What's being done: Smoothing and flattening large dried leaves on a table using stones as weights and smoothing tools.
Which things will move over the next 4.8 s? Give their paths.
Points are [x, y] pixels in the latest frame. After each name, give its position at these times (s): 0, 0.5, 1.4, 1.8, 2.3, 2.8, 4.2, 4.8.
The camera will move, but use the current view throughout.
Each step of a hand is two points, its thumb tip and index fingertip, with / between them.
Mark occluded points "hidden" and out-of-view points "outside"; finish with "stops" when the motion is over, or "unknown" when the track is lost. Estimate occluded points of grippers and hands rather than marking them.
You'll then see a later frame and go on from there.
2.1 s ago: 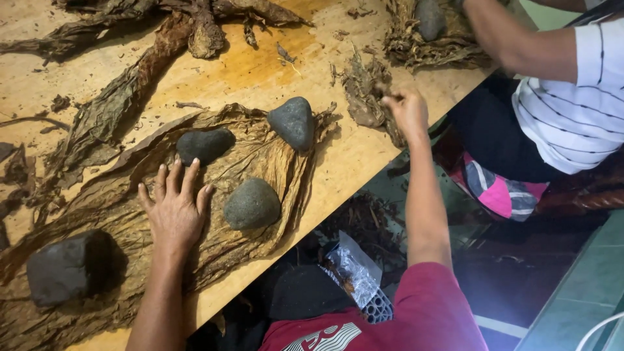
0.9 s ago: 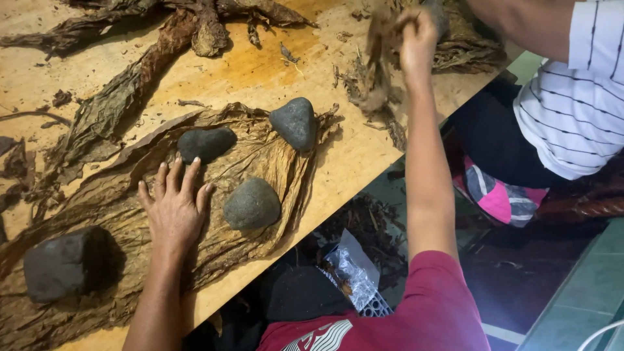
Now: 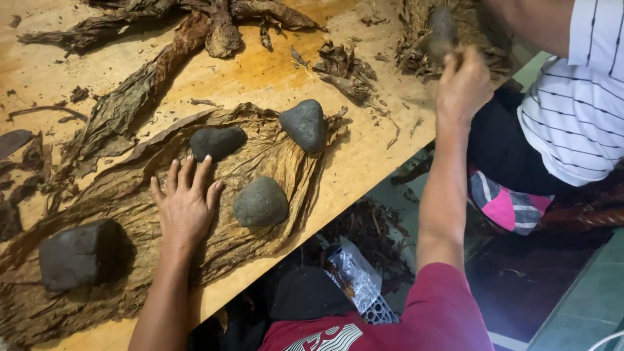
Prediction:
narrow greenish leaf piece: [434, 63] [342, 90] [361, 85] [373, 34] [339, 86] [344, 58] [155, 198] [150, 204]
left hand: [219, 183]/[208, 159] [219, 184]/[208, 160] [218, 184]/[208, 160] [218, 181]/[206, 158] [220, 183]/[208, 160] [221, 184]/[210, 161] [155, 170]/[154, 163] [152, 172]/[154, 168]
right hand: [446, 60]/[452, 58] [362, 102]/[366, 93] [351, 82]/[359, 79] [394, 51]/[390, 47] [350, 86]/[345, 76] [358, 57]/[353, 48] [161, 165]/[167, 160] [166, 159]/[169, 156]

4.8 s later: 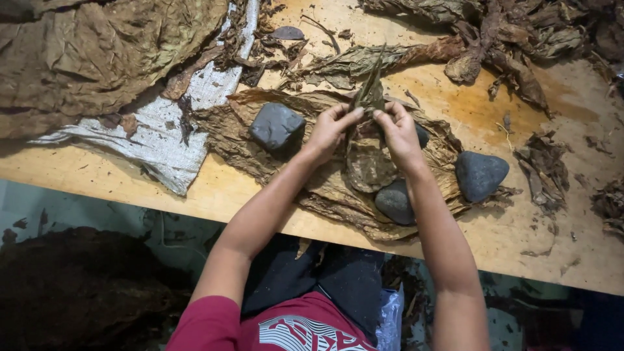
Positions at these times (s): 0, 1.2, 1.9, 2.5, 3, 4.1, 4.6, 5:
clump of crumpled brown leaf scraps: [542, 172] [542, 172] [529, 172] [524, 176] [611, 272] hidden hidden hidden
left hand: [363, 114]/[360, 112] [372, 138]/[375, 137] [376, 152]/[380, 150] [379, 156]/[383, 155] [370, 159]/[370, 159] [371, 163]/[373, 160] [376, 161]/[379, 160] [376, 163]/[379, 161]

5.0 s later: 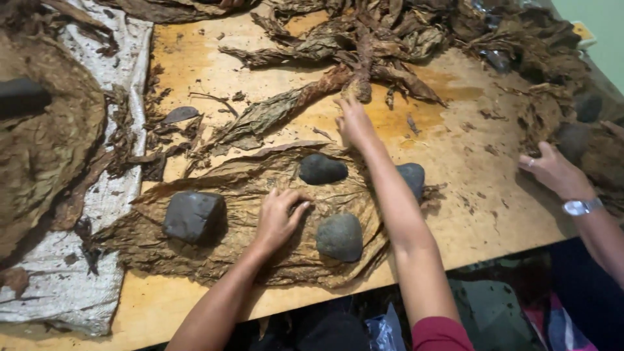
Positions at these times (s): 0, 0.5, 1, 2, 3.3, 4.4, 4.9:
large dried tobacco leaf: [278, 109] [278, 121] [255, 117] [229, 131] [334, 239] [364, 257] [325, 244]
left hand: [307, 206]/[309, 203] [308, 207]/[309, 204] [304, 203]/[306, 193] [232, 202]/[233, 196] [310, 295]/[303, 282] [320, 287]/[313, 251] [325, 269]/[319, 248]
right hand: [336, 122]/[332, 102] [304, 119]/[302, 114] [286, 114]/[284, 112] [336, 250]/[325, 233] [386, 253]/[389, 215] [437, 240]/[444, 226] [350, 234]/[357, 222]

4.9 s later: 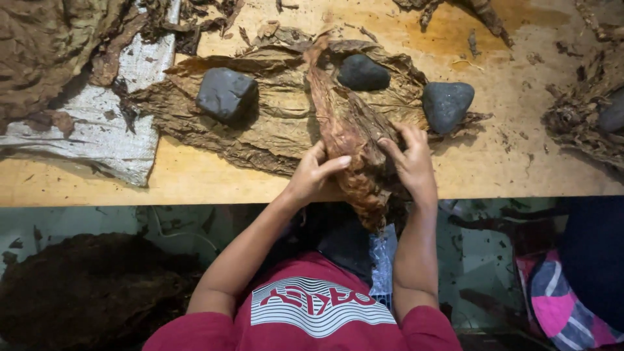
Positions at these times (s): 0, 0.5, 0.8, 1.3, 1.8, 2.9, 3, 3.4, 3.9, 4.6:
large dried tobacco leaf: [357, 141] [393, 147] [393, 153] [382, 190] [416, 192] [422, 199] [417, 203] [400, 181] [378, 201] [354, 183]
left hand: [354, 163]/[350, 145] [334, 147]/[317, 117] [319, 144]/[314, 127] [365, 188]/[368, 142] [420, 221]/[386, 155] [419, 214]/[416, 163] [411, 188]/[404, 154] [379, 160]/[369, 154] [369, 143]/[369, 136] [328, 117]/[326, 118]
right hand: [383, 139]/[391, 130] [467, 138]/[481, 140] [497, 149]/[501, 155] [450, 201]/[442, 158] [421, 177]/[432, 149] [421, 183]/[429, 170] [412, 181]/[423, 163] [420, 162]/[421, 155] [388, 180]/[394, 156] [376, 133]/[385, 127]

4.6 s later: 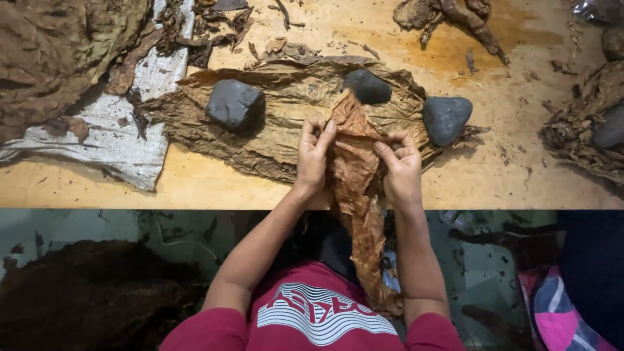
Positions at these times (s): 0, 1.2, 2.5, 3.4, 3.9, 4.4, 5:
large dried tobacco leaf: [357, 190] [343, 190] [345, 193] [343, 185] [348, 182] [356, 164] [370, 157]
left hand: [332, 125]/[330, 127] [311, 104]/[315, 114] [346, 103]/[349, 102] [343, 75]/[343, 80] [337, 132]/[336, 123] [322, 90]/[323, 75] [335, 91]/[329, 78]
right hand: [379, 142]/[387, 136] [388, 115]/[383, 120] [353, 107]/[353, 109] [355, 105]/[355, 107] [387, 100]/[383, 101] [376, 195]/[380, 167] [435, 142]/[434, 141]

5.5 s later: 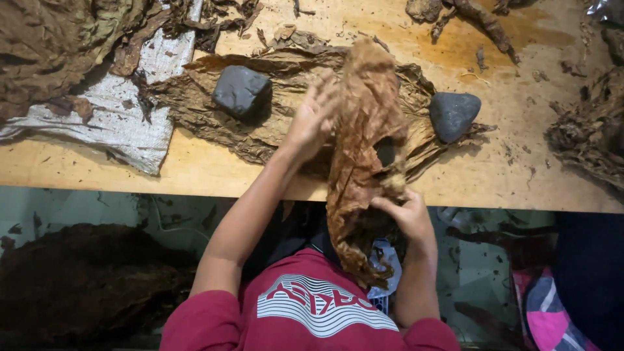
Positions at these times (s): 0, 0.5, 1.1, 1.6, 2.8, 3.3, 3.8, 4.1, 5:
large dried tobacco leaf: [365, 156] [388, 154] [396, 158] [370, 142] [346, 89] [286, 102] [292, 105] [297, 110] [286, 100]
left hand: [335, 94]/[333, 73] [362, 139]/[355, 122] [332, 111]/[333, 110] [321, 105]/[321, 104] [91, 63]/[88, 51] unknown
right hand: [376, 199]/[378, 186] [403, 180]/[420, 169] [473, 180]/[482, 175] [392, 256]/[386, 238] [514, 136]/[515, 130] [402, 151]/[406, 126] [437, 118]/[445, 86] [446, 114]/[439, 93] [454, 138]/[452, 123]

